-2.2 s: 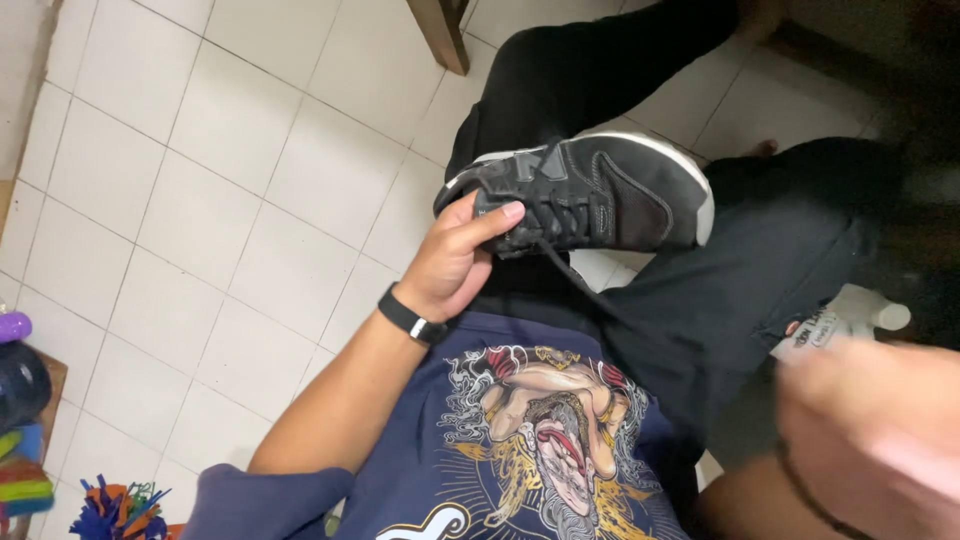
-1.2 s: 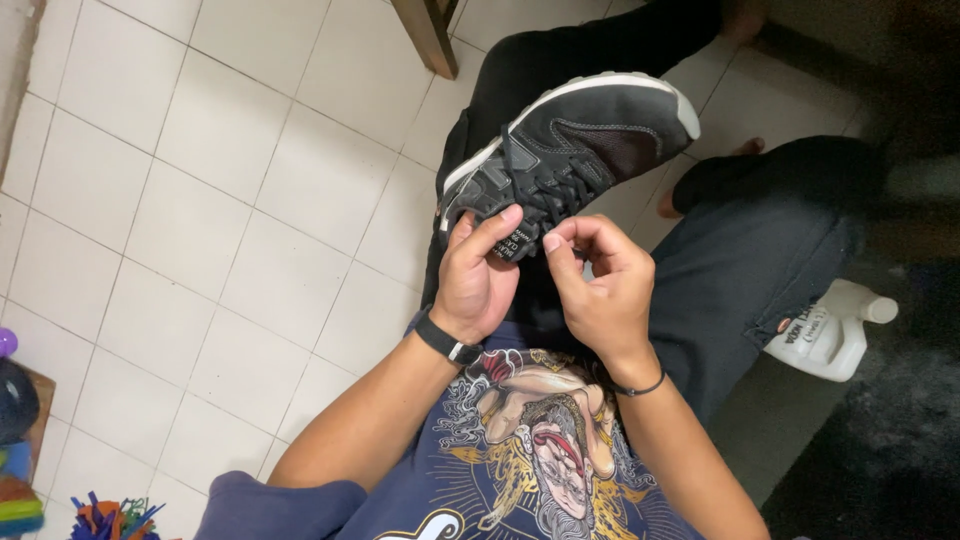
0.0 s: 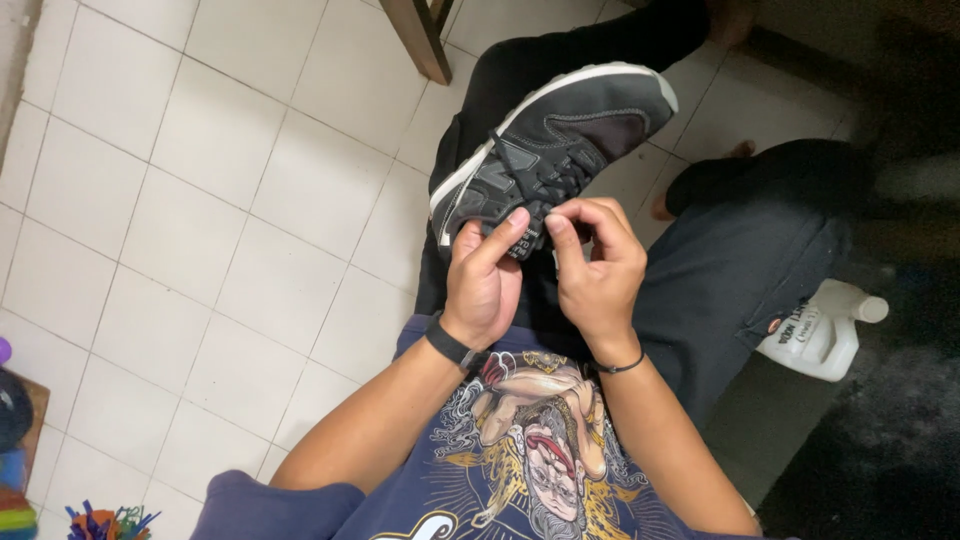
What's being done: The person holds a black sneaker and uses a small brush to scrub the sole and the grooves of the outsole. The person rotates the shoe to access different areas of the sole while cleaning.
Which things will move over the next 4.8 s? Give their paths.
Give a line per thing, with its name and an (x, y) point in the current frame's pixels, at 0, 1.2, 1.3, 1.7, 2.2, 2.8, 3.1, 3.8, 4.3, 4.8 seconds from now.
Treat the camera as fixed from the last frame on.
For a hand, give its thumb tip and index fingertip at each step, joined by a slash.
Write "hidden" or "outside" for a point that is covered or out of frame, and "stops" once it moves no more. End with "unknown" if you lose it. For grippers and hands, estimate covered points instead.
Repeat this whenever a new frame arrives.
black sneaker: (549, 153) (494, 263) (483, 270) (493, 273) stops
black shoelace: (540, 189) (526, 262) (520, 271) (526, 280) (531, 275) (549, 288) (522, 282) stops
left hand: (523, 205)/(524, 199) (498, 208)/(460, 234) (504, 221)/(459, 241) (489, 237)/(474, 252) (475, 275)/(476, 269) (510, 257)/(512, 244) (495, 256)/(506, 252) (508, 275)/(515, 267) (516, 261)/(518, 260) (516, 254)/(512, 254)
right hand: (554, 212)/(556, 211) (676, 222)/(686, 219) (642, 250)/(663, 233) (610, 277)/(625, 299) (636, 250)/(653, 260) (869, 289)/(850, 312) (551, 266)/(559, 229) (531, 271)/(527, 269) (538, 280)/(539, 273) (535, 289)/(547, 290)

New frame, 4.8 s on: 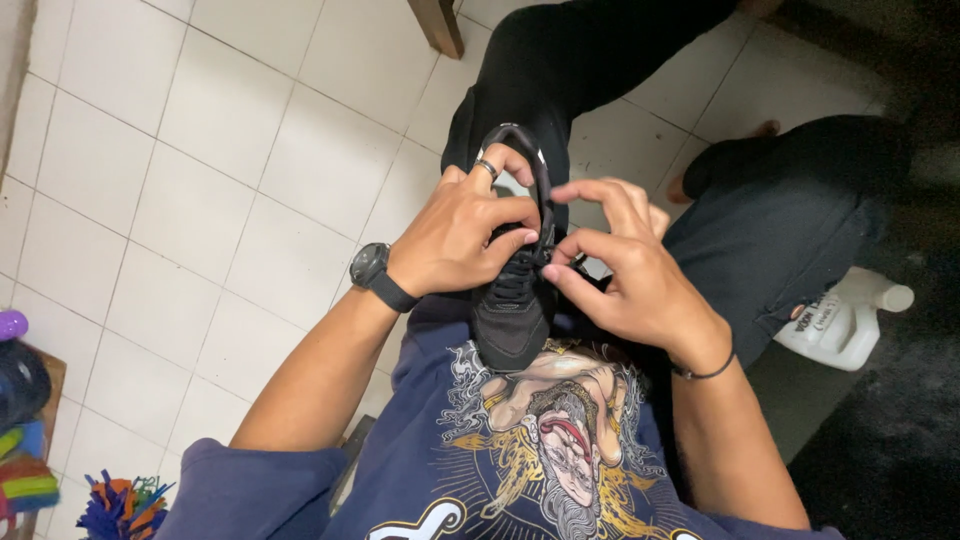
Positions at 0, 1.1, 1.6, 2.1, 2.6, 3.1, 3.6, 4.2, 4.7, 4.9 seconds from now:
black sneaker: (514, 258) (516, 259) (534, 245) (547, 271) (545, 271) (539, 269) (531, 263) (531, 263) (554, 198) (550, 91)
black shoelace: (533, 267) (537, 260) (575, 235) (566, 255) (557, 276) (549, 279) (543, 279) (534, 283) (539, 213) (526, 148)
left hand: (533, 234)/(528, 234) (546, 202)/(528, 182) (511, 201)/(492, 221) (517, 266)/(495, 250) (538, 247)/(528, 260) (529, 247)/(523, 259) (526, 269)/(528, 250) (528, 234)/(519, 265) (477, 180)/(489, 162) (451, 159)/(471, 107)
right hand: (553, 271)/(565, 272) (524, 280)/(565, 248) (801, 297)/(812, 328) unknown

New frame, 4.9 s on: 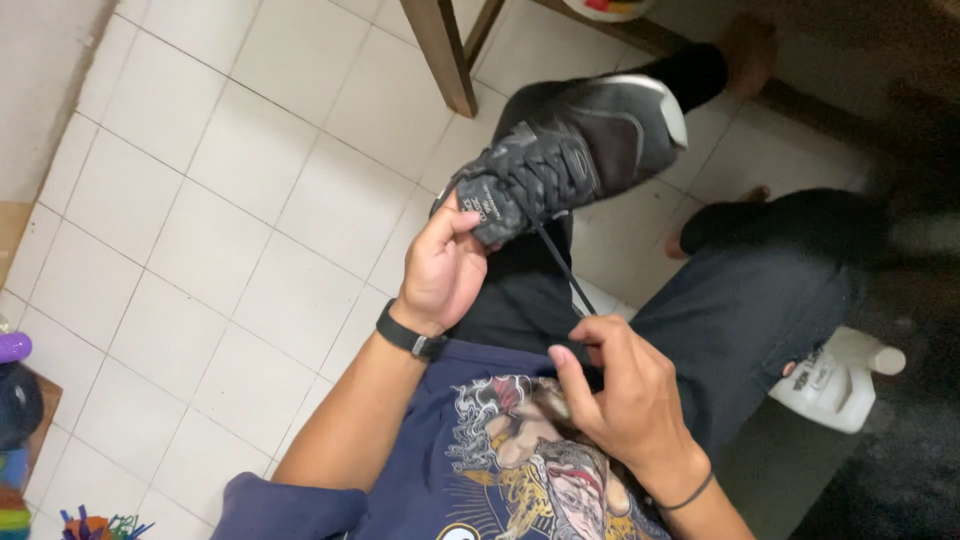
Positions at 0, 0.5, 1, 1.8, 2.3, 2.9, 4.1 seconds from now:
black sneaker: (562, 162) (569, 193) (560, 313) (550, 311) (551, 299) (551, 291) (546, 299)
black shoelace: (540, 210) (557, 230) (598, 335) (564, 318) (567, 317) (566, 318) (546, 318)
left hand: (472, 216)/(492, 172) (515, 201)/(526, 188) (546, 307)/(560, 283) (541, 309)/(540, 295) (550, 313)/(548, 291) (547, 305)/(544, 296) (499, 311)/(509, 307)
right hand: (563, 354)/(585, 336) (550, 383)/(558, 382) outside (575, 318)/(575, 322) (573, 316)/(581, 329) (561, 309)/(569, 321) (539, 309)/(521, 301)

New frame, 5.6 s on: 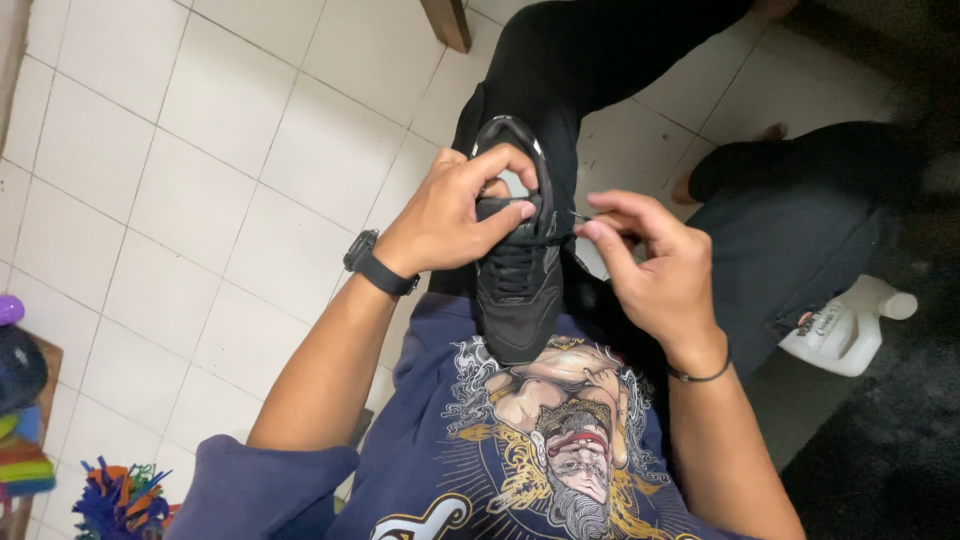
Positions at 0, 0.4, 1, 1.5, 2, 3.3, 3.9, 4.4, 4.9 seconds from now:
black sneaker: (519, 247) (517, 249) (515, 249) (515, 249) (517, 249) (523, 172) (528, 230) (529, 252) (543, 264)
black shoelace: (533, 247) (534, 252) (529, 254) (527, 258) (536, 249) hidden (534, 246) (546, 253) (589, 244)
left hand: (528, 215)/(533, 194) (523, 232)/(534, 219) (527, 234)/(536, 222) (533, 233)/(541, 220) (533, 223)/(539, 217) (629, 267)/(616, 297) (507, 211)/(504, 219) (500, 233)/(518, 204) (499, 251)/(536, 237)
right hand: (592, 223)/(590, 200) (571, 227)/(567, 225) (562, 225)/(561, 230) (557, 222)/(554, 226) (550, 232)/(556, 217) (573, 244)/(582, 250) (575, 246)/(562, 270) (569, 253)/(561, 270) outside/(947, 342)

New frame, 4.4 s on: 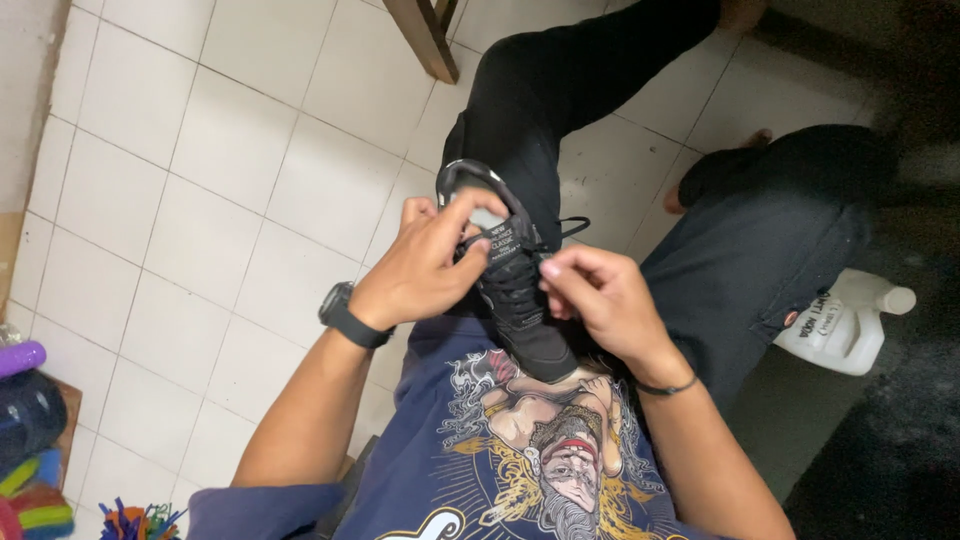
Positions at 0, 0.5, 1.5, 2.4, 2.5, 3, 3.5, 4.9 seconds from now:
black sneaker: (510, 270) (521, 280) (559, 272) (554, 274) (552, 271) (551, 285) (510, 275) (459, 324)
black shoelace: (528, 270) (567, 259) (589, 259) (582, 256) (582, 254) (557, 276) (532, 257) (454, 325)
left hand: (481, 253)/(496, 225) (479, 271)/(513, 255) (579, 287)/(582, 241) (566, 288)/(580, 247) (560, 281)/(574, 252) (535, 272)/(544, 270) (494, 235)/(501, 230) (494, 326)/(514, 268)
right hand: (549, 269)/(543, 286) (933, 319)/(908, 331) (603, 264)/(604, 268) (578, 259)/(599, 264) (578, 262)/(610, 249) (558, 256)/(550, 245) (616, 229)/(608, 223) (501, 279)/(570, 312)

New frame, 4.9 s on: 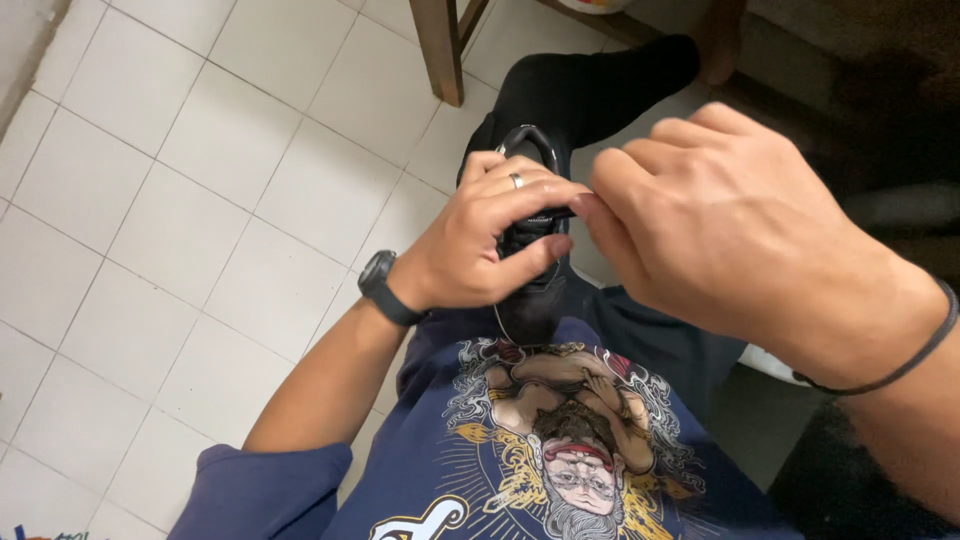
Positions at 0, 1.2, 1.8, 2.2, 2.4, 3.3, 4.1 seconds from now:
black sneaker: (533, 240) (526, 230) (542, 214) (550, 216) (553, 213) (548, 206) (567, 245)
black shoelace: (534, 234) (530, 236) (555, 217) (562, 227) (560, 221) (552, 201) hidden
left hand: (568, 239)/(588, 190) (518, 207)/(535, 192) (550, 217)/(544, 220) (560, 213)/(542, 210) (572, 219)/(568, 208) (548, 173)/(551, 154) (552, 306)/(533, 279)
right hand: (585, 190)/(644, 218) (559, 215)/(552, 237) (556, 217)/(558, 226) (573, 216)/(569, 229) (553, 229)/(566, 199) (563, 200)/(550, 192) (566, 301)/(572, 271)

